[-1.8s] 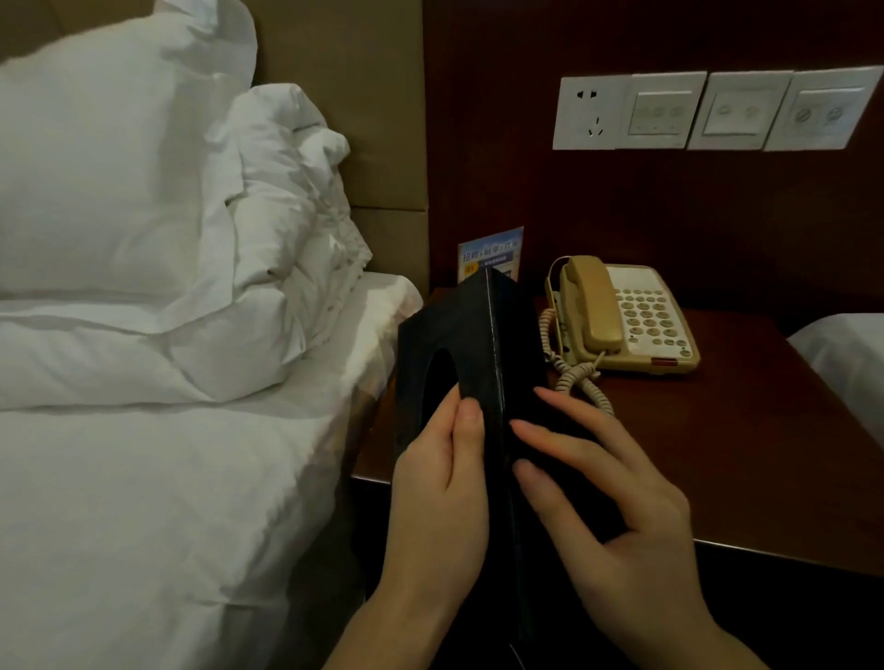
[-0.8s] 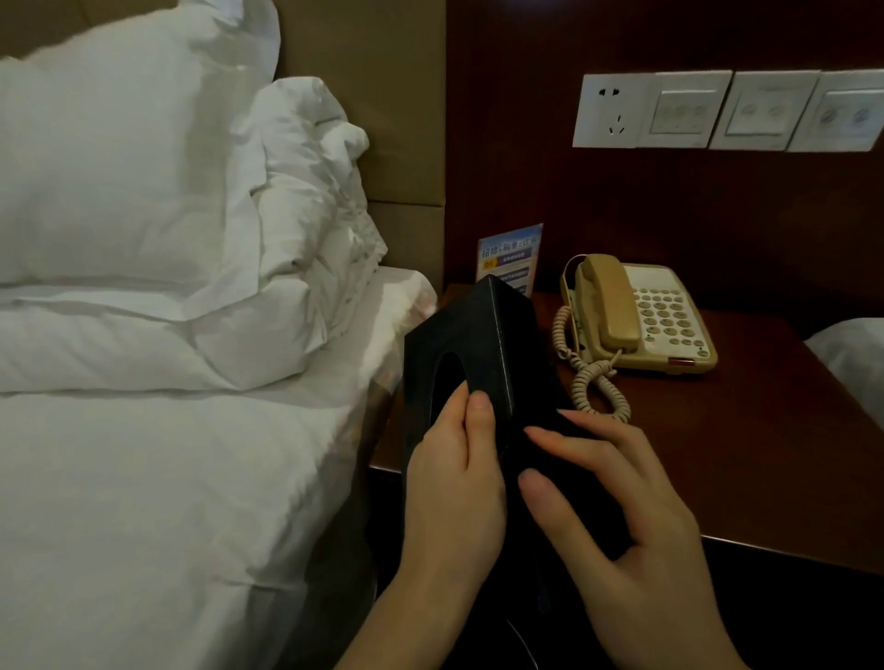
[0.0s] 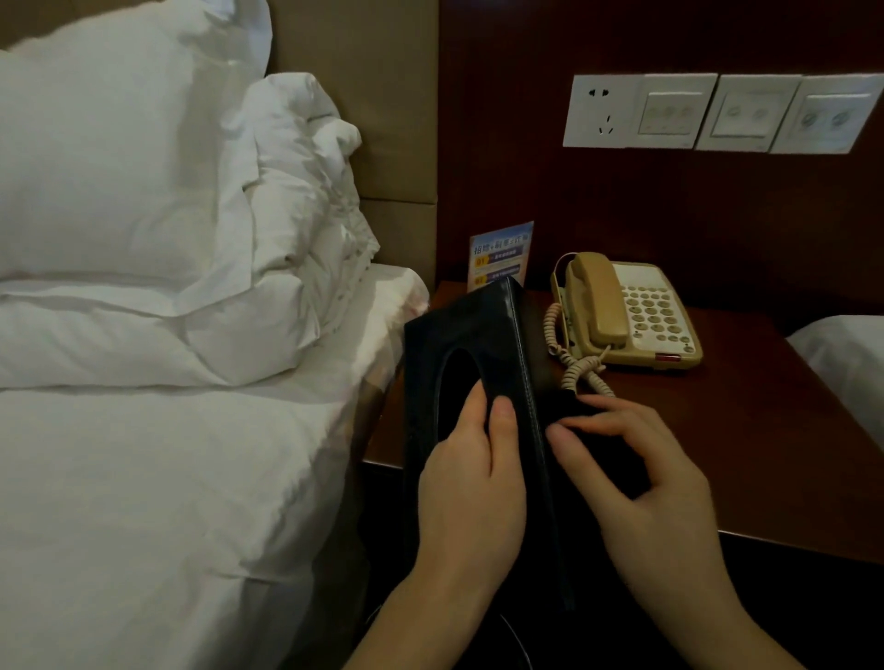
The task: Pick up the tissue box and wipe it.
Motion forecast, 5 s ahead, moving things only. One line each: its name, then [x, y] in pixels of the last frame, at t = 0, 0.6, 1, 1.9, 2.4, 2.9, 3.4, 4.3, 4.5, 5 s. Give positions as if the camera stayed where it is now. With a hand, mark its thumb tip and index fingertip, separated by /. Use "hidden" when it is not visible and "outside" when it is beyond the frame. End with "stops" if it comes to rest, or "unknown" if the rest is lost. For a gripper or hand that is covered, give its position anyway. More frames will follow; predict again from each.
black leather tissue box: [490, 428] [478, 410] [472, 410] [450, 406] [466, 375] [559, 416] [518, 418] [497, 438] [526, 435] [529, 434]
black wiping cloth: [608, 456] [594, 500] [615, 467] [624, 450] [636, 444] [659, 406] [612, 406] [557, 425] [607, 369] [616, 365]
left hand: [504, 392]/[525, 369] [475, 367]/[485, 356] [485, 372]/[480, 359] [524, 406]/[474, 364] [548, 428]/[504, 360] [560, 407]/[579, 387] [516, 374]/[516, 338] [474, 341]/[479, 372] [523, 373]/[517, 378] [520, 369]/[514, 370]
right hand: [559, 447]/[555, 429] [523, 483]/[527, 474] [559, 449]/[558, 432] [581, 425]/[576, 406] [593, 420]/[586, 401] [629, 382]/[618, 356] [562, 373]/[574, 350] [513, 400]/[510, 378] [569, 349]/[575, 322] [590, 337]/[592, 317]

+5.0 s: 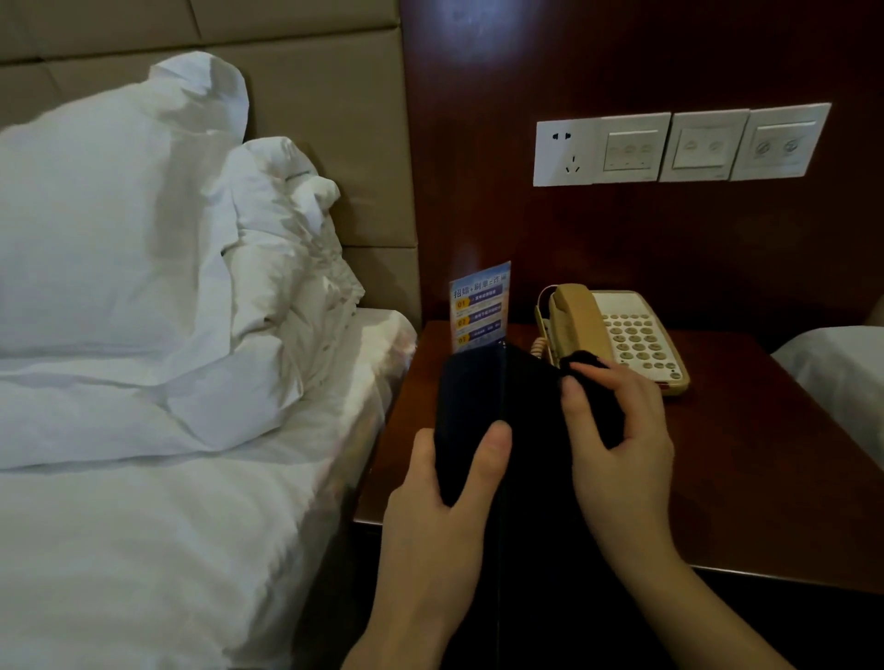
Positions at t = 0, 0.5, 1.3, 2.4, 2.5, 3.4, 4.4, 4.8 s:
black leather tissue box: [514, 490] [526, 488] [494, 484] [509, 489] [512, 473] [484, 460] [477, 457] [489, 453]
black wiping cloth: [598, 407] [612, 414] [547, 537] [585, 514] [591, 475] [566, 472] [584, 543] [602, 542]
left hand: [498, 424]/[495, 422] [505, 429]/[498, 426] [475, 421]/[480, 448] [524, 447]/[471, 436] [546, 461]/[493, 428] [483, 418]/[453, 399] [496, 431]/[450, 399] [520, 437]/[459, 397]
right hand: [569, 381]/[570, 360] [585, 379]/[586, 365] [495, 516]/[486, 481] [537, 475]/[531, 460] [552, 449]/[546, 432] [524, 453]/[519, 436] [527, 519]/[512, 496] [560, 514]/[544, 490]

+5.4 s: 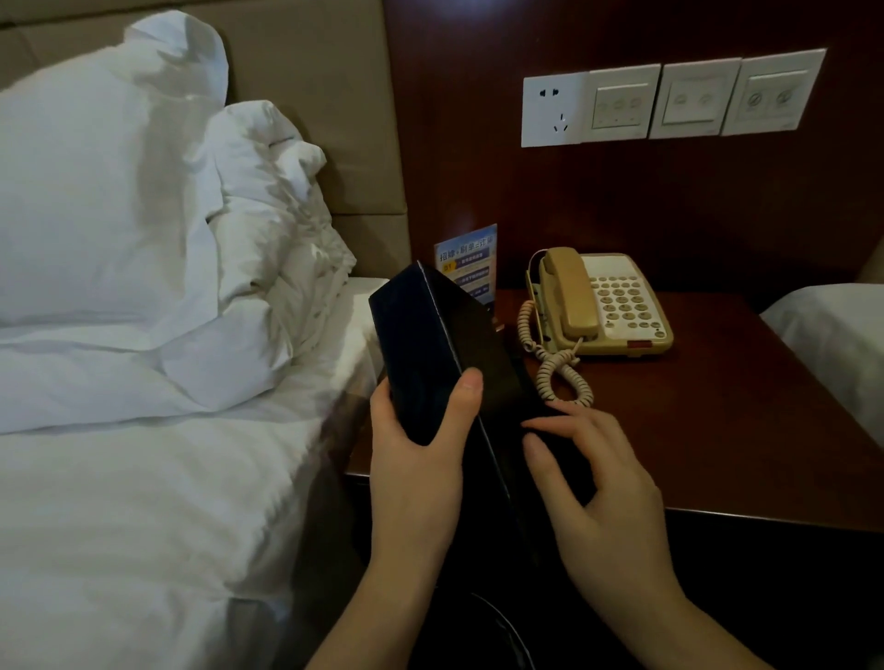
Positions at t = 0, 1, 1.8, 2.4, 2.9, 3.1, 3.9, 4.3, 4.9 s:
black leather tissue box: [467, 407] [442, 405] [461, 397] [453, 372] [461, 392] [522, 415] [451, 449] [458, 466] [486, 457]
black wiping cloth: [566, 463] [553, 494] [515, 433] [479, 452] [534, 437] [595, 391] [526, 438] [557, 432] [587, 399]
left hand: [479, 379]/[430, 354] [471, 384]/[410, 346] [404, 350]/[415, 329] [408, 369]/[413, 335] [443, 359]/[432, 329] [504, 392]/[495, 355] [452, 404]/[409, 384] [474, 410]/[425, 404] [489, 396]/[470, 398]
right hand: [528, 438]/[519, 427] [502, 486]/[496, 465] [479, 445]/[468, 429] [433, 474]/[417, 453] [477, 432]/[486, 409] [569, 359]/[565, 350] [484, 430]/[484, 415] [521, 410]/[532, 390] [550, 401]/[554, 375]

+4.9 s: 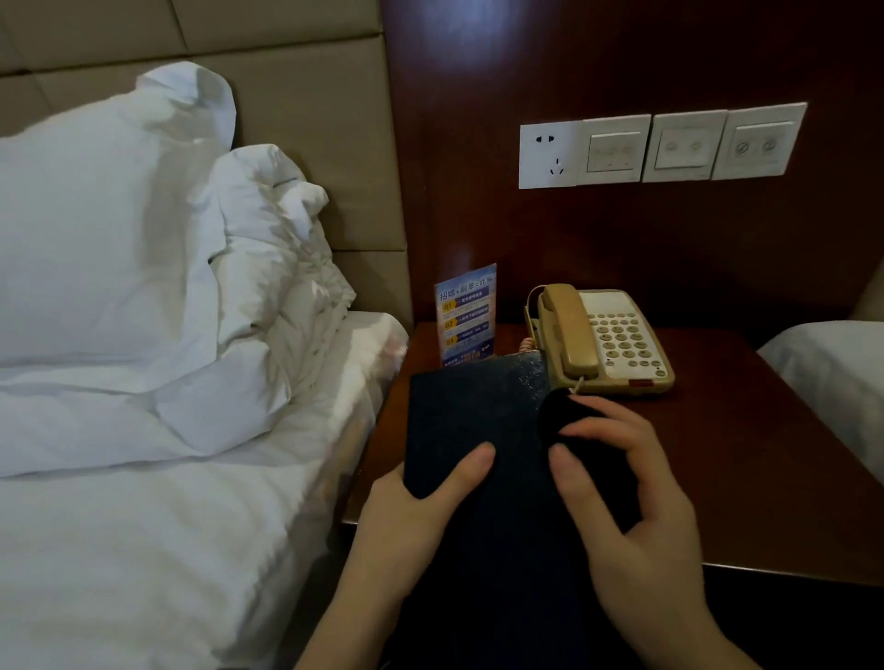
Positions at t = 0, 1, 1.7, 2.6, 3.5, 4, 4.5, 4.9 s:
black leather tissue box: [490, 511] [446, 469] [453, 475] [476, 496] [495, 481] [498, 507] [470, 508] [467, 497]
black wiping cloth: [594, 456] [556, 467] [578, 453] [593, 452] [586, 443] [559, 428] [527, 442] [513, 422]
left hand: [493, 448]/[472, 445] [415, 409]/[407, 420] [427, 414]/[414, 422] [464, 433]/[442, 425] [469, 422]/[420, 387] [478, 447]/[501, 449] [489, 436]/[487, 440] [474, 437]/[487, 446]
right hand: [556, 457]/[560, 430] [504, 456]/[502, 441] [541, 436]/[530, 418] [562, 420]/[558, 406] [556, 414]/[545, 398] [514, 418]/[516, 395] [484, 430]/[482, 407] [479, 410]/[473, 388]

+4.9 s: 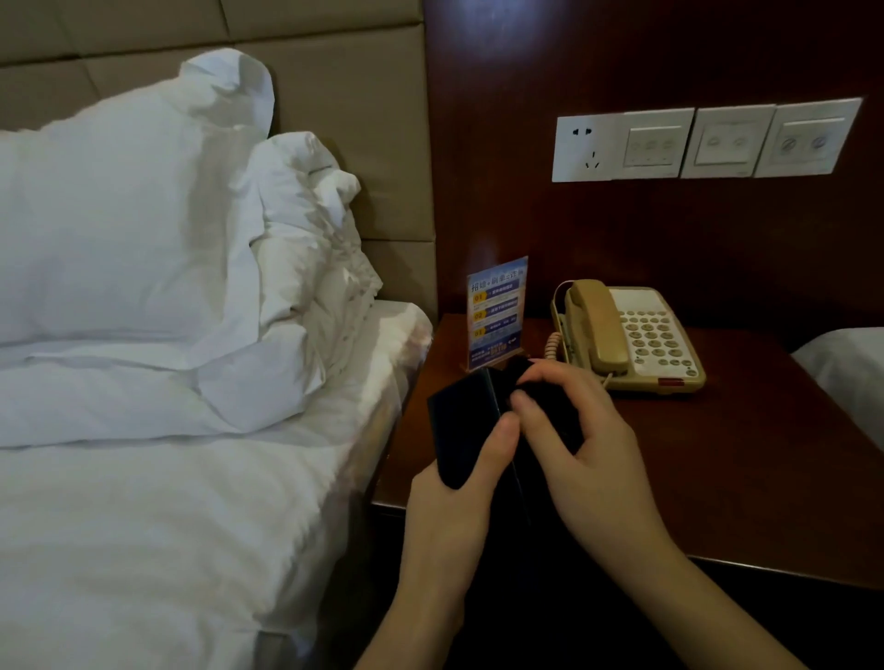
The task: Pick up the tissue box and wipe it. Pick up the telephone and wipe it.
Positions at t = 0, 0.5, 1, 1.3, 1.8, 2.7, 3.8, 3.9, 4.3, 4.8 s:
black leather tissue box: [504, 483] [493, 497] [462, 481] [455, 460] [530, 493] [771, 484] [817, 440] [810, 419] [766, 368] [789, 386]
black wiping cloth: [552, 412] [569, 529] [532, 532] [562, 497] [607, 416] outside outside outside outside [686, 390]
left hand: [516, 425]/[522, 436] [479, 403]/[473, 425] [435, 409]/[433, 423] [405, 392]/[400, 402] [542, 455]/[522, 429] [754, 362]/[724, 384] outside/[767, 408] outside/[767, 393] [773, 370]/[737, 367] [623, 336]/[556, 320]
right hand: [518, 399]/[513, 377] [515, 524]/[507, 508] [483, 550]/[474, 514] [515, 496]/[512, 472] [581, 406]/[574, 379] outside outside outside outside [667, 358]/[665, 357]

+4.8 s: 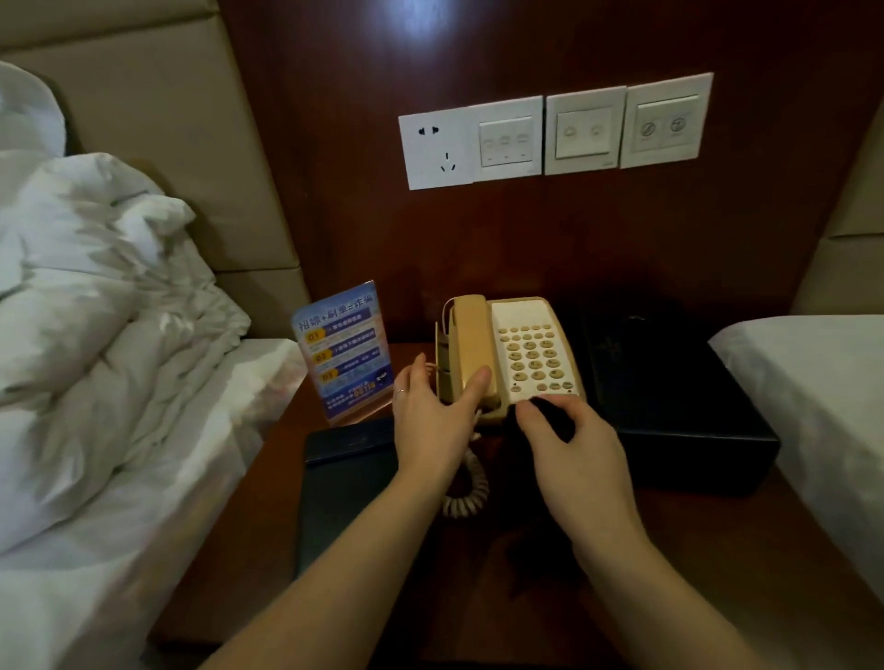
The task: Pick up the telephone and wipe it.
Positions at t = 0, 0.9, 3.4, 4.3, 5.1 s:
black wiping cloth: [548, 428] [594, 530] [307, 551] [337, 515] [258, 577]
beige telephone base with keypad: [514, 356] [544, 417] [398, 605] stops
beige telephone handset: [475, 349] [499, 406] [318, 643] [288, 660] [258, 619]
left hand: [486, 364]/[422, 349] [534, 445]/[466, 403] [249, 537]/[328, 519] [198, 535]/[345, 557] [215, 510]/[263, 520]
right hand: [522, 393]/[527, 388] [582, 454]/[582, 454] [255, 568]/[286, 471] [287, 519]/[311, 454] [210, 611]/[254, 516]

